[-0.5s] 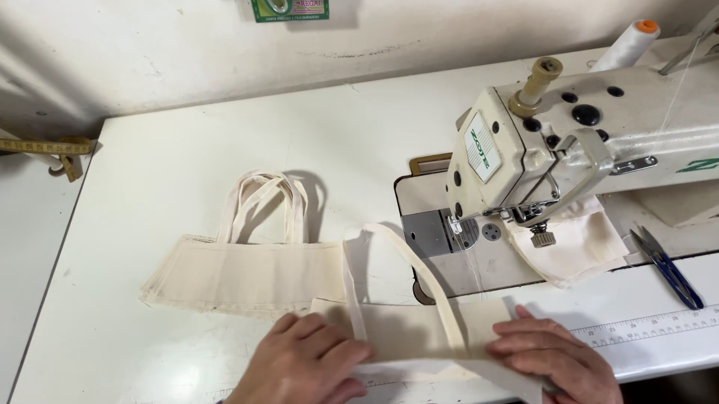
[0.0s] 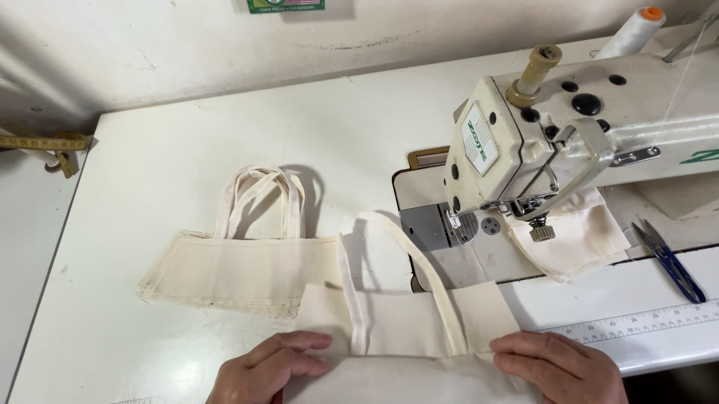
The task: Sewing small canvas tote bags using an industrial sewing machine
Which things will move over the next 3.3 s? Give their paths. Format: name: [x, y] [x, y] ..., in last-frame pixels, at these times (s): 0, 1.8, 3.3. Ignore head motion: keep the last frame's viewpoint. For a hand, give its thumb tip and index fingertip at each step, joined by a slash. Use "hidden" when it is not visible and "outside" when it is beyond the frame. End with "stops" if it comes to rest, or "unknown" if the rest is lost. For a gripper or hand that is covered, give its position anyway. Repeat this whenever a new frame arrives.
cream canvas tote bag piece with strap: [407, 353] [418, 342] [461, 350]
left hand: [326, 399]/[327, 373] outside/[422, 381] [453, 357]/[456, 326]
right hand: [509, 378]/[494, 365] [426, 350]/[437, 350] [458, 337]/[473, 332]

